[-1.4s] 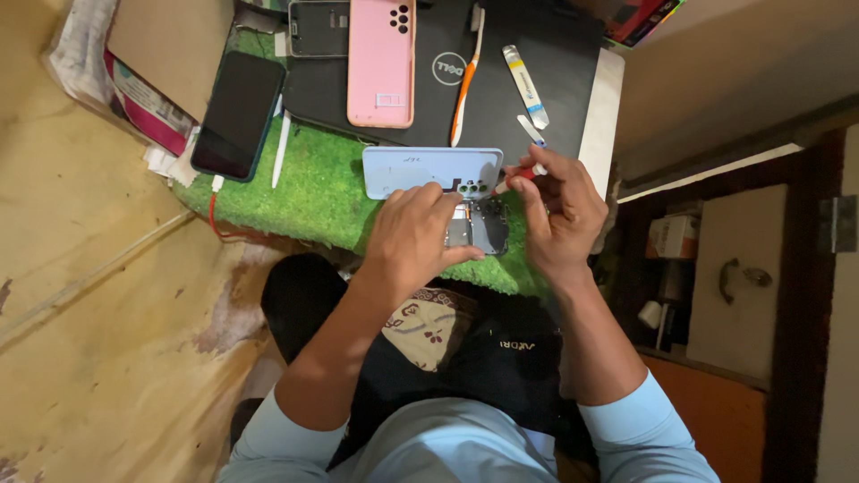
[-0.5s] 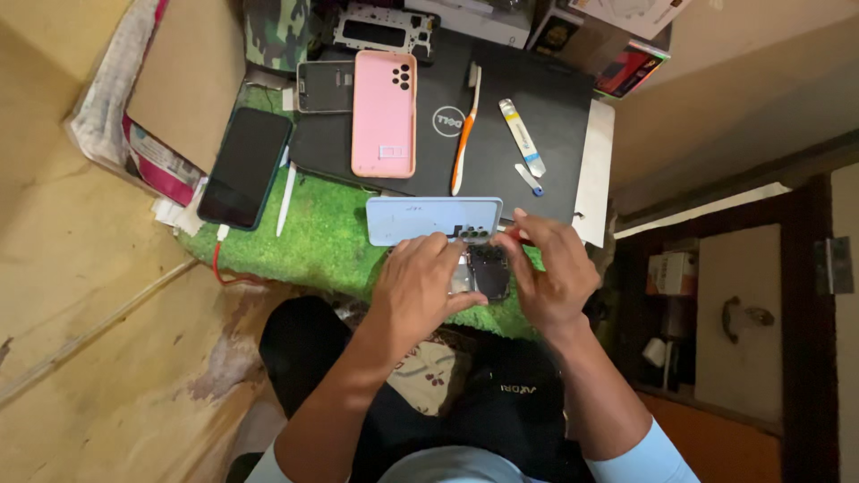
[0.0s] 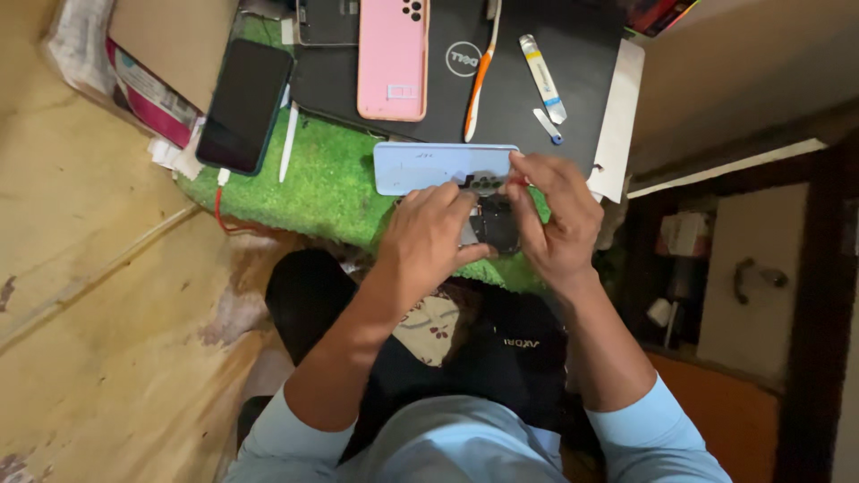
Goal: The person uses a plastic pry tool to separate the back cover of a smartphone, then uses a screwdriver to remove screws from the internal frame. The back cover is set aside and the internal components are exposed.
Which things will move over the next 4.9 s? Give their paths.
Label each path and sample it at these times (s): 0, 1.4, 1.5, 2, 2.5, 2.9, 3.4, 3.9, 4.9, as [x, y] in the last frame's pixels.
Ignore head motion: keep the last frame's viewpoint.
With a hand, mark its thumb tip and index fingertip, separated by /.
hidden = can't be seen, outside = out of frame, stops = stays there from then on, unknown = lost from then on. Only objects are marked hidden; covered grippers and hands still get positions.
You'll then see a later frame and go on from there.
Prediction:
red-handled precision screwdriver: [515, 182] [510, 181] [508, 184] [495, 192] [487, 199] [490, 194] [511, 190] [518, 186] [570, 189]
left hand: [486, 255]/[474, 200] [492, 263]/[476, 206] [491, 260]/[476, 203] [487, 259]/[474, 219] [481, 256]/[470, 220] [485, 256]/[472, 214] [471, 218]/[470, 201] [478, 209]/[476, 200] [368, 111]/[364, 103]
right hand: [507, 190]/[515, 159] [511, 179]/[512, 144] [517, 179]/[508, 144] [494, 196]/[496, 157] [486, 204]/[490, 168] [488, 205]/[494, 167] [496, 191]/[514, 151] [517, 190]/[531, 157] [578, 186]/[600, 159]

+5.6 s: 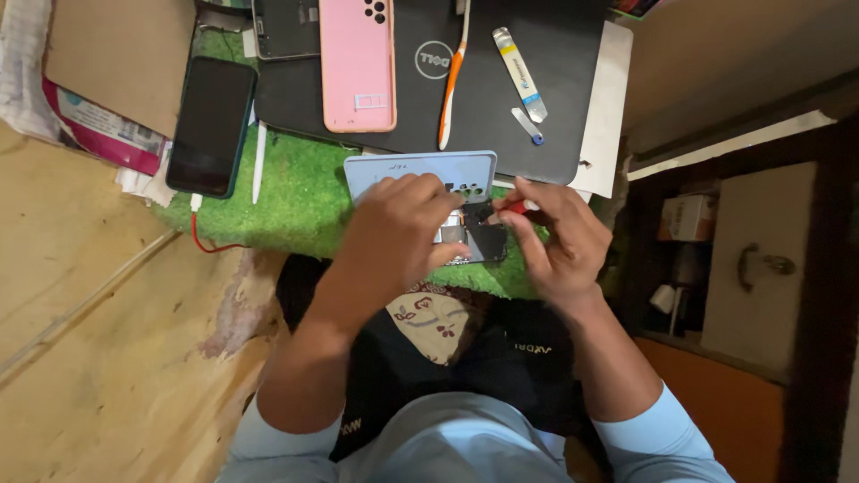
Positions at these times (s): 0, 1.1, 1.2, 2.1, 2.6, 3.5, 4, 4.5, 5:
red-handled precision screwdriver: [510, 211] [509, 212] [511, 212] [514, 212] [494, 224] [493, 218] [484, 221] stops
left hand: [466, 259]/[460, 204] [471, 279]/[467, 210] [470, 279]/[468, 211] [475, 278]/[473, 206] [473, 270]/[477, 205] [471, 231]/[471, 190] [473, 222]/[474, 193] [473, 228]/[479, 203] [479, 232]/[482, 205]
right hand: [505, 213]/[520, 179] [500, 215]/[517, 182] [500, 216]/[518, 183] [506, 217]/[524, 183] [510, 233]/[484, 214] [502, 220]/[494, 191] [501, 225]/[483, 193] [494, 231]/[479, 204] [487, 242]/[486, 205]

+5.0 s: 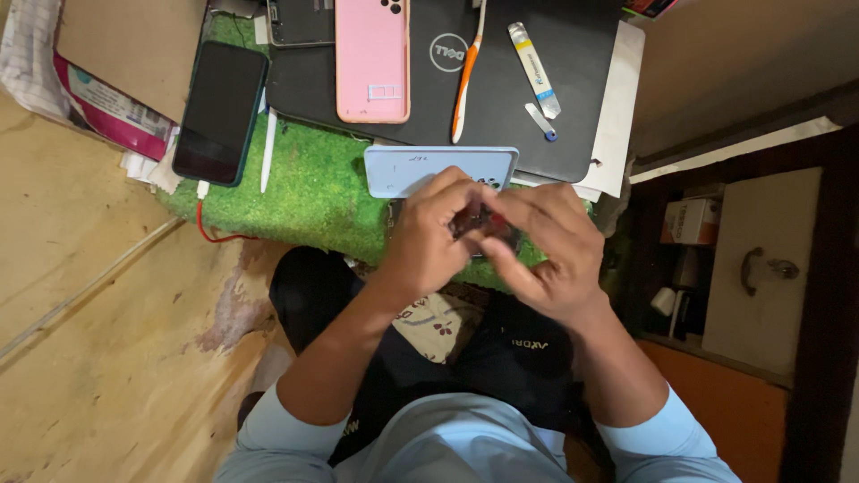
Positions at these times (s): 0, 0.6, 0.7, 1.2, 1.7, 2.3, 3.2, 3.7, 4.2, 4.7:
red-handled precision screwdriver: [493, 219] [491, 216] [507, 207] [514, 202] [518, 202] [569, 198] [516, 184] [459, 197] stops
left hand: [485, 228]/[490, 201] [496, 228]/[492, 200] [494, 228]/[502, 194] [480, 226]/[478, 211] [484, 232]/[476, 220] [353, 111]/[348, 103] [398, 222]/[376, 200] [419, 259]/[409, 189] [426, 254]/[415, 185] [431, 253]/[421, 184]
right hand: [495, 238]/[496, 200] [486, 226]/[494, 192] [501, 215]/[508, 179] [509, 206]/[518, 168] [521, 202]/[531, 167] [580, 191]/[596, 165] [526, 183]/[548, 143] [459, 196]/[463, 158] [454, 201]/[456, 160] [451, 207]/[454, 167]

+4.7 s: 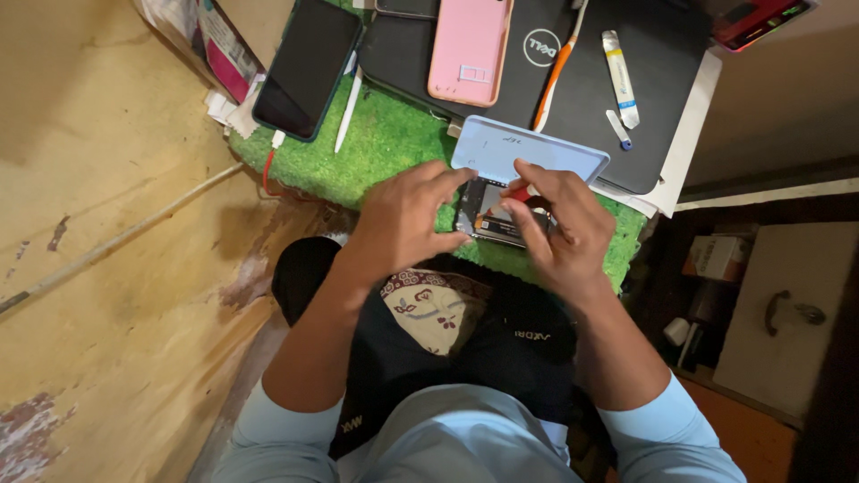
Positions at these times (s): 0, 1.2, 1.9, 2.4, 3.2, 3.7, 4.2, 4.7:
red-handled precision screwdriver: [514, 197] [491, 217] [495, 207] [490, 213] [487, 207] [500, 202] [509, 197] [545, 193]
left hand: [467, 244]/[470, 175] [474, 243]/[475, 171] [473, 226]/[483, 192] [487, 220]/[500, 212] [505, 228]/[491, 187] [470, 215]/[466, 199] [472, 217]/[465, 206] [437, 121]/[439, 106]
right hand: [504, 201]/[518, 160] [481, 223]/[491, 191] [500, 213]/[495, 182] [501, 216]/[488, 187] [495, 212]/[489, 185] [515, 205]/[499, 170] [521, 197]/[518, 162] [564, 192]/[572, 158]

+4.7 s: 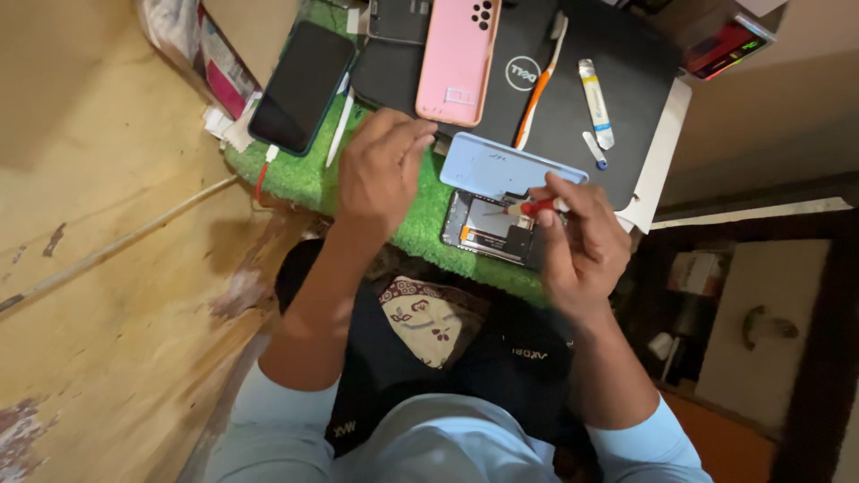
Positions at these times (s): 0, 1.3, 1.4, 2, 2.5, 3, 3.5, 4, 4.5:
red-handled precision screwdriver: [528, 208] [500, 209] [501, 209] [497, 213] [481, 219] [479, 215] [479, 217] [480, 214] [481, 209]
left hand: [426, 139]/[428, 125] [453, 258]/[464, 181] [455, 258]/[463, 183] [458, 258]/[468, 183] [455, 248]/[469, 183] [464, 250]/[468, 188] [475, 241]/[470, 197] [469, 216]/[488, 204] [478, 215]/[489, 204]
right hand: [546, 208]/[553, 175] [514, 207]/[517, 174] [516, 207]/[519, 173] [499, 219]/[505, 186] [496, 223]/[476, 195] [489, 220]/[477, 191] [476, 228]/[476, 191] [482, 225]/[478, 185] [488, 218]/[478, 181]

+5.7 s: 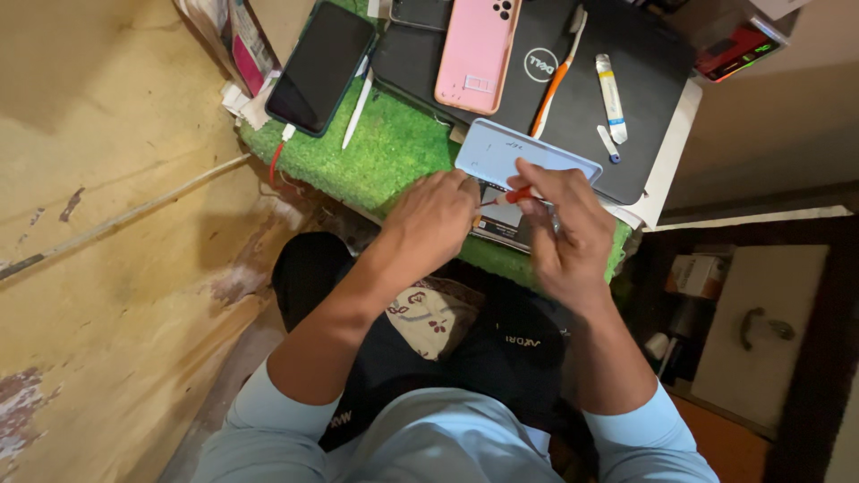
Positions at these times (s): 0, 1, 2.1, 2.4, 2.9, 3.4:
red-handled precision screwdriver: [511, 197] [549, 217] [517, 189] stops
left hand: [458, 207]/[462, 203] [437, 84]/[437, 66] [464, 241]/[474, 179] stops
right hand: [526, 199]/[521, 162] [564, 222]/[571, 188] [531, 187]/[535, 152] stops

